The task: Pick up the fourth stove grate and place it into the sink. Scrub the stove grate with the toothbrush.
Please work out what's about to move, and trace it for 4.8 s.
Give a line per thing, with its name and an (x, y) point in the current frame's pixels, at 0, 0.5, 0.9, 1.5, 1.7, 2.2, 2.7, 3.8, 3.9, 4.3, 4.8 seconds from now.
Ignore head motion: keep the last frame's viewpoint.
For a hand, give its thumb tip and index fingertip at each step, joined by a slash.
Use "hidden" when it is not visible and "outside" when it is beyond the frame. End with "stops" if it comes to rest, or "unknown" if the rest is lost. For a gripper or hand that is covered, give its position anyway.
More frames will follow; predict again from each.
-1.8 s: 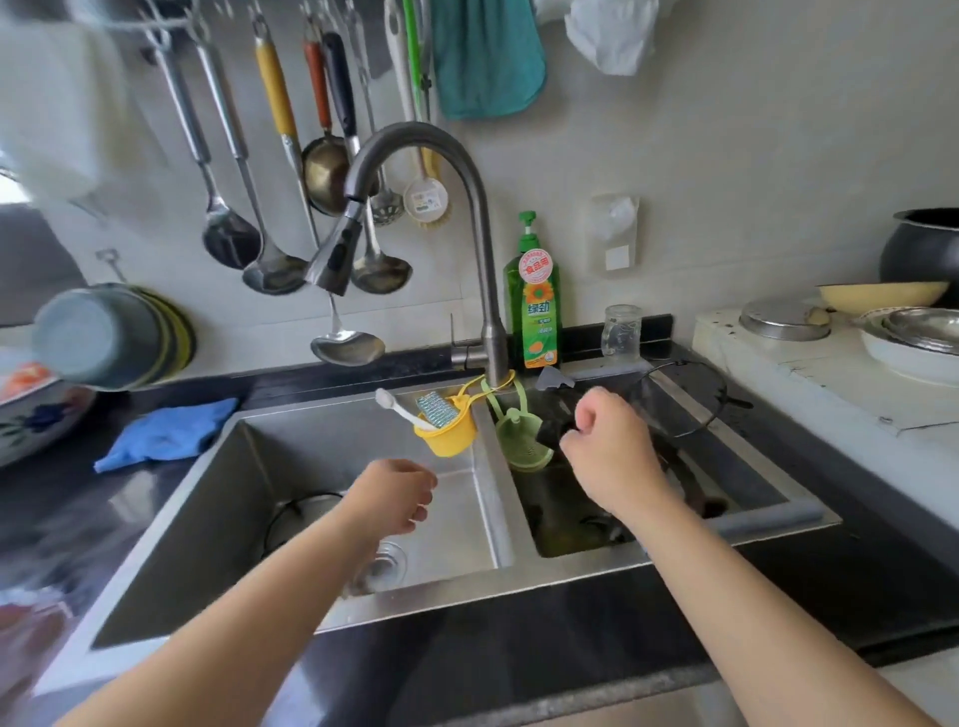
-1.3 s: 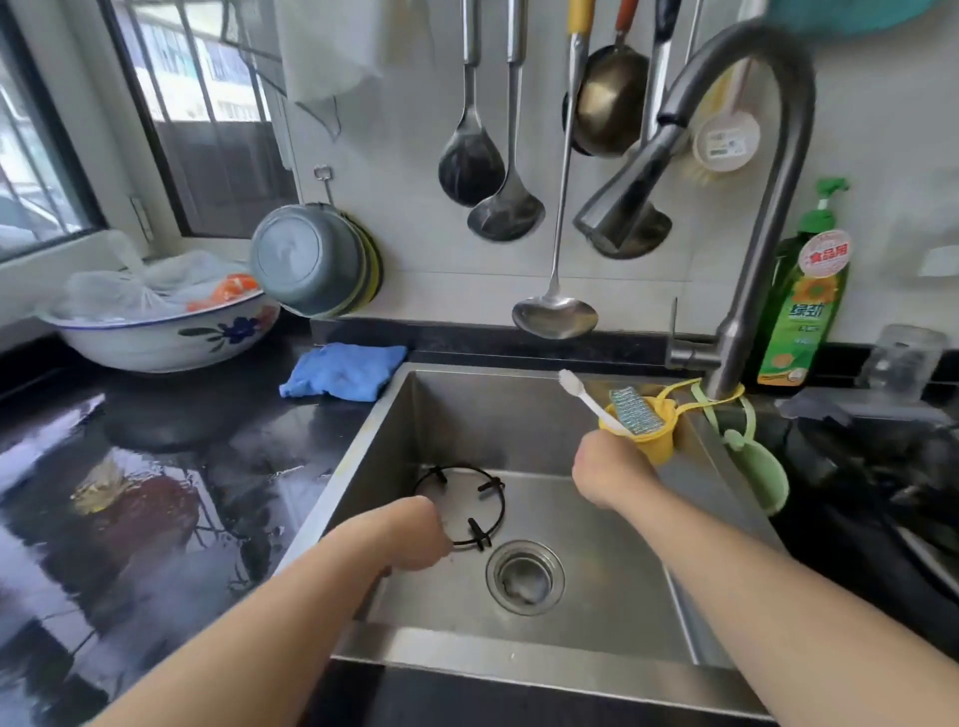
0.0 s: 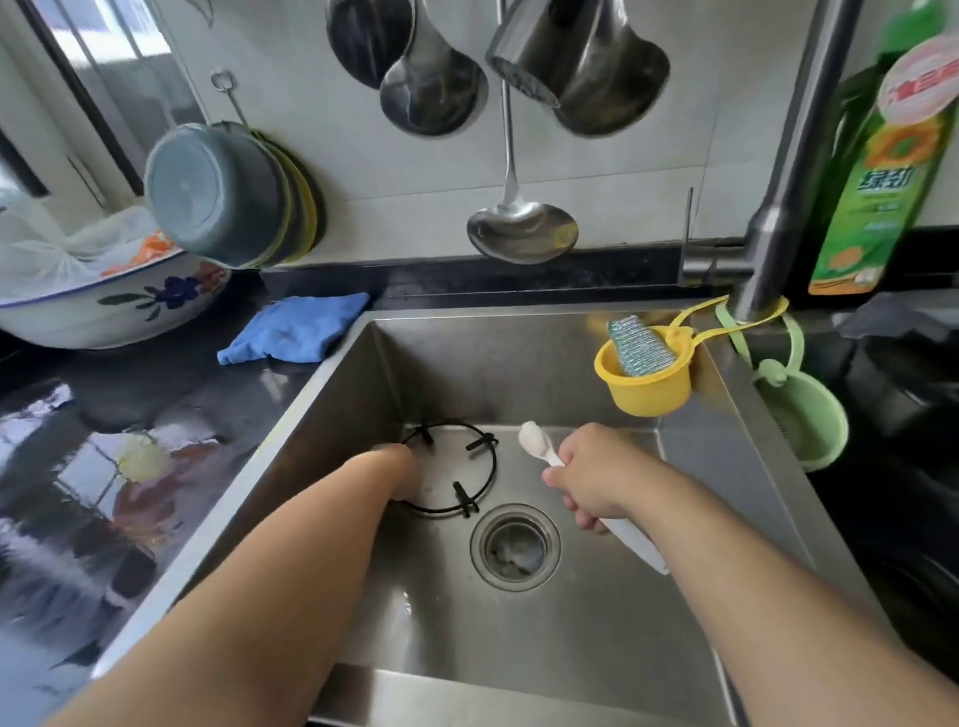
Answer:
black wire ring stove grate with four prongs: (444, 469) (458, 451) (512, 430) (524, 473) (527, 475) (529, 476) (518, 476) (520, 473) (511, 479) (523, 478) (521, 483)
white toothbrush: (584, 492) (580, 473) (571, 363) (588, 395) (588, 386) (589, 390) (596, 392) (581, 390) (549, 431) (592, 387) (588, 403)
left hand: (398, 476)/(392, 474) (429, 463)/(431, 450) (430, 404)/(447, 406) (445, 392)/(475, 402) (442, 398)/(472, 406) (441, 397)/(469, 403) (441, 393)/(470, 400) (439, 391)/(467, 400) (440, 394)/(468, 402) (445, 390)/(474, 403) (448, 391)/(478, 405)
right hand: (551, 471)/(566, 486) (555, 457)/(560, 469) (588, 363)/(570, 393) (602, 405)/(566, 360) (602, 403)/(569, 354) (607, 406)/(571, 356) (610, 403)/(578, 356) (599, 409)/(559, 363) (573, 440)/(521, 399) (610, 404)/(576, 356) (609, 414)/(574, 361)

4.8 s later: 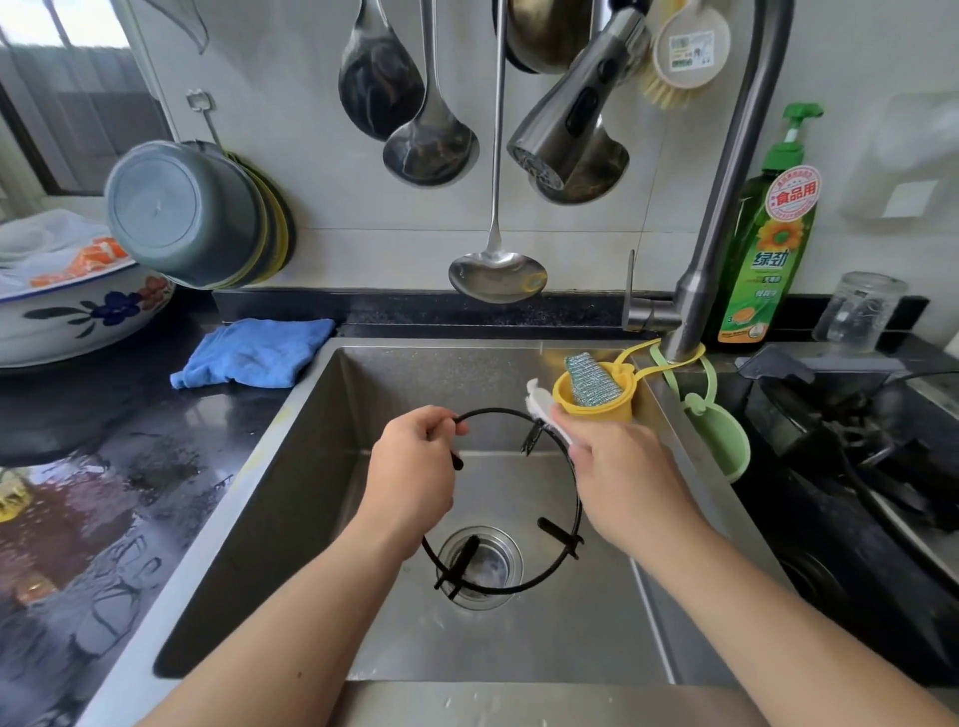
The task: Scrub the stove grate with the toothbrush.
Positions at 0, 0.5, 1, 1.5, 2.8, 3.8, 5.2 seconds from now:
black wire ring stove grate with four prongs: (499, 501) (519, 502) (537, 492) (518, 486) (519, 481) (522, 483) (504, 457)
white toothbrush: (560, 427) (556, 422) (515, 444) (568, 424) (504, 436) stops
left hand: (436, 417)/(464, 429) (466, 426)/(479, 437) (486, 451)/(499, 436) (473, 446)/(469, 431) (478, 439)/(473, 430) (478, 446)/(486, 433) (457, 428)/(460, 396)
right hand: (580, 437)/(549, 391) (564, 443)/(548, 364) (528, 451)/(500, 381) (586, 447)/(563, 375) (520, 450)/(495, 379) (523, 451)/(486, 397) (535, 462)/(491, 411)

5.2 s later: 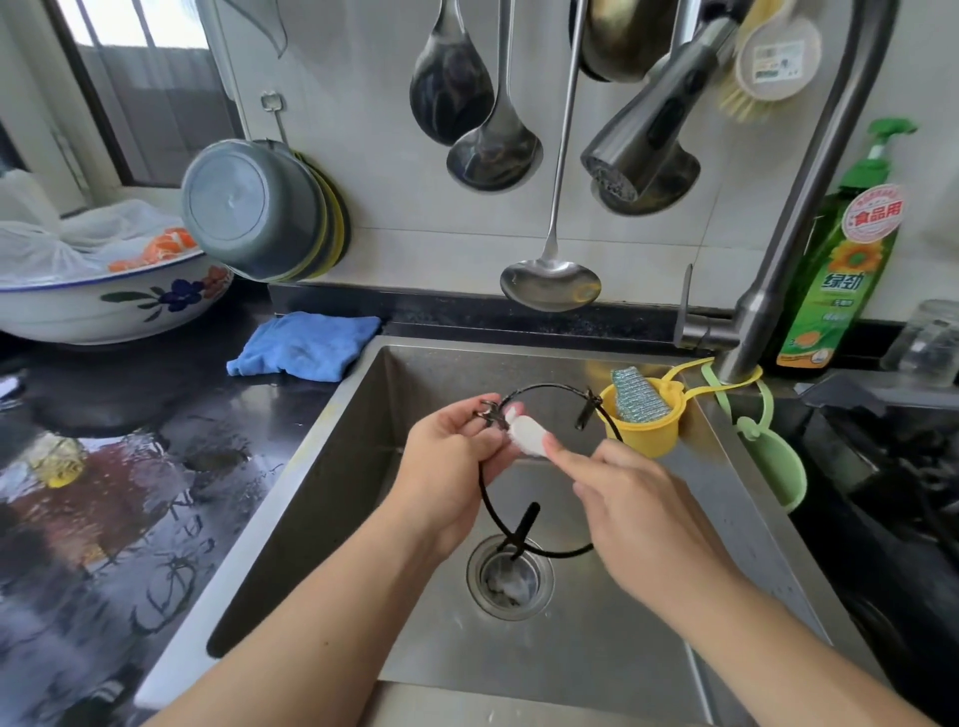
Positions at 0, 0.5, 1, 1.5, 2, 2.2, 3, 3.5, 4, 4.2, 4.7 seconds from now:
black wire ring stove grate with four prongs: (548, 471) (527, 445) (568, 440) (499, 414) (448, 406) (460, 403) (465, 410) (478, 400) (474, 411) (486, 416) (503, 429)
white toothbrush: (551, 453) (599, 421) (682, 462) (612, 423) (515, 488) (512, 499) (563, 468) (590, 450) (590, 454) (613, 444) (561, 468)
left hand: (502, 437)/(507, 405) (468, 422)/(466, 391) (488, 426)/(515, 421) (418, 386)/(435, 399) (372, 400)/(393, 399) (381, 398)/(402, 401) (389, 392)/(408, 395) (394, 376)/(411, 387) (395, 390)/(407, 406) (407, 389)/(419, 409) (427, 393)/(448, 406)
right hand: (581, 478)/(540, 423) (613, 442)/(592, 388) (644, 423)/(636, 433) (621, 431)/(600, 422) (518, 497)/(534, 520) (515, 506)/(538, 533) (568, 471)/(595, 502) (598, 452)/(629, 491) (596, 462)/(614, 497) (624, 448)/(627, 483) (574, 469)/(594, 502)

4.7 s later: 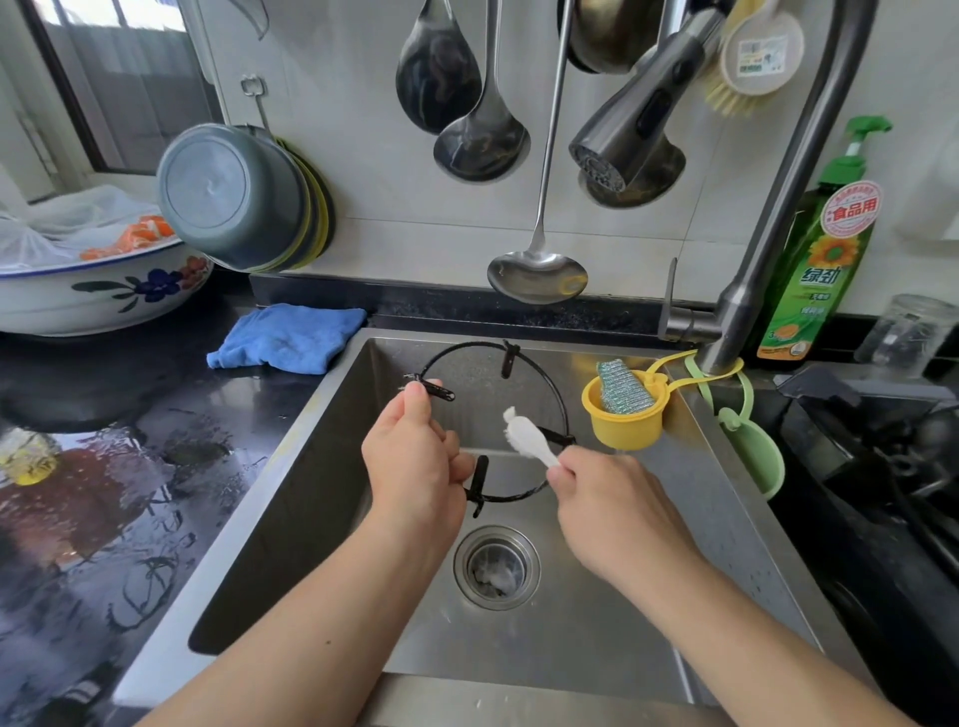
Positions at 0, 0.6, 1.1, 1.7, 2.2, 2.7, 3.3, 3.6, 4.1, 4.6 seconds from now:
black wire ring stove grate with four prongs: (491, 421) (488, 422) (463, 411) (465, 415) (517, 464) (570, 436) (497, 444) (514, 558) (562, 527) (555, 449)
white toothbrush: (550, 460) (565, 451) (587, 443) (572, 464) (619, 481) (648, 451) (588, 478) (619, 472) (652, 521) (660, 493)
left hand: (415, 386)/(436, 399) (417, 386)/(436, 398) (389, 384)/(401, 398) (396, 381)/(405, 400) (450, 403)/(463, 415) (606, 485)/(570, 524) (570, 474)/(537, 477) (556, 449)/(509, 492) (580, 440)/(556, 470) (551, 422)/(540, 454)
right hand: (562, 461)/(583, 493) (579, 453)/(597, 488) (596, 451)/(612, 486) (588, 463)/(602, 497) (582, 468)/(585, 497) (610, 423)/(604, 449) (600, 464)/(608, 507) (608, 438)/(601, 485) (595, 482)/(588, 529) (610, 452)/(601, 463)

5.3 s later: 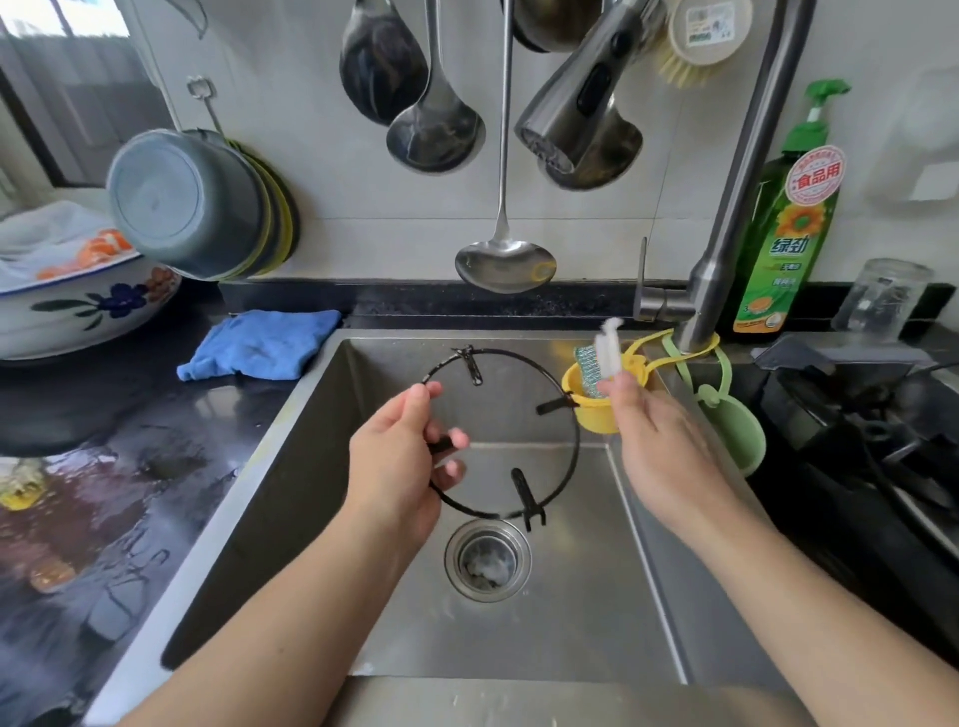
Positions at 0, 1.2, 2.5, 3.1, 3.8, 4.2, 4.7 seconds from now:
black wire ring stove grate with four prongs: (499, 433) (428, 398) (461, 421) (477, 431) (464, 426) (490, 454) (515, 410)
white toothbrush: (614, 375) (540, 447) (569, 467) (584, 438) (555, 493) (625, 430) (638, 467)
left hand: (421, 388)/(445, 390) (346, 383)/(368, 376) (396, 380)/(418, 377) (407, 378)/(435, 375) (395, 375)/(425, 372) (424, 397)/(450, 396) (441, 399)/(465, 433)
right hand: (619, 372)/(586, 398) (541, 444)/(572, 485) (565, 461)/(587, 499) (586, 435)/(608, 472) (556, 479)/(578, 515) (598, 399)/(587, 427) (590, 425)/(588, 441)

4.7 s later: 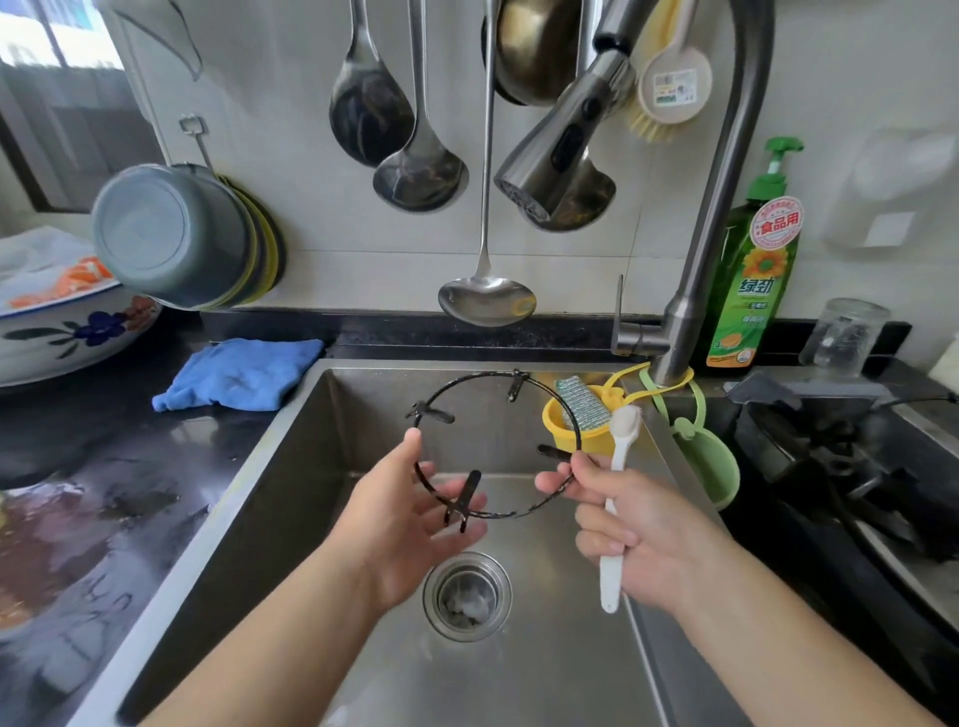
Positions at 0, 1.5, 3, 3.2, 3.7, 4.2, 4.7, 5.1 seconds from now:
black wire ring stove grate with four prongs: (496, 444) (446, 439) (434, 433) (465, 452) (447, 452) (433, 449) (448, 456) (435, 451)
white toothbrush: (616, 502) (503, 488) (528, 500) (574, 446) (561, 488) (557, 499) (536, 506) (519, 504)
left hand: (424, 432)/(447, 465) (368, 417)/(409, 449) (351, 412)/(385, 442) (381, 414)/(411, 449) (374, 413)/(403, 449) (362, 412)/(393, 446) (374, 416)/(404, 452) (361, 426)/(393, 456)
right hand: (570, 459)/(567, 475) (505, 484)/(541, 529) (529, 495)/(562, 534) (574, 440)/(603, 489) (555, 483)/(584, 522) (557, 498)/(580, 532) (543, 497)/(564, 528) (523, 490)/(550, 535)

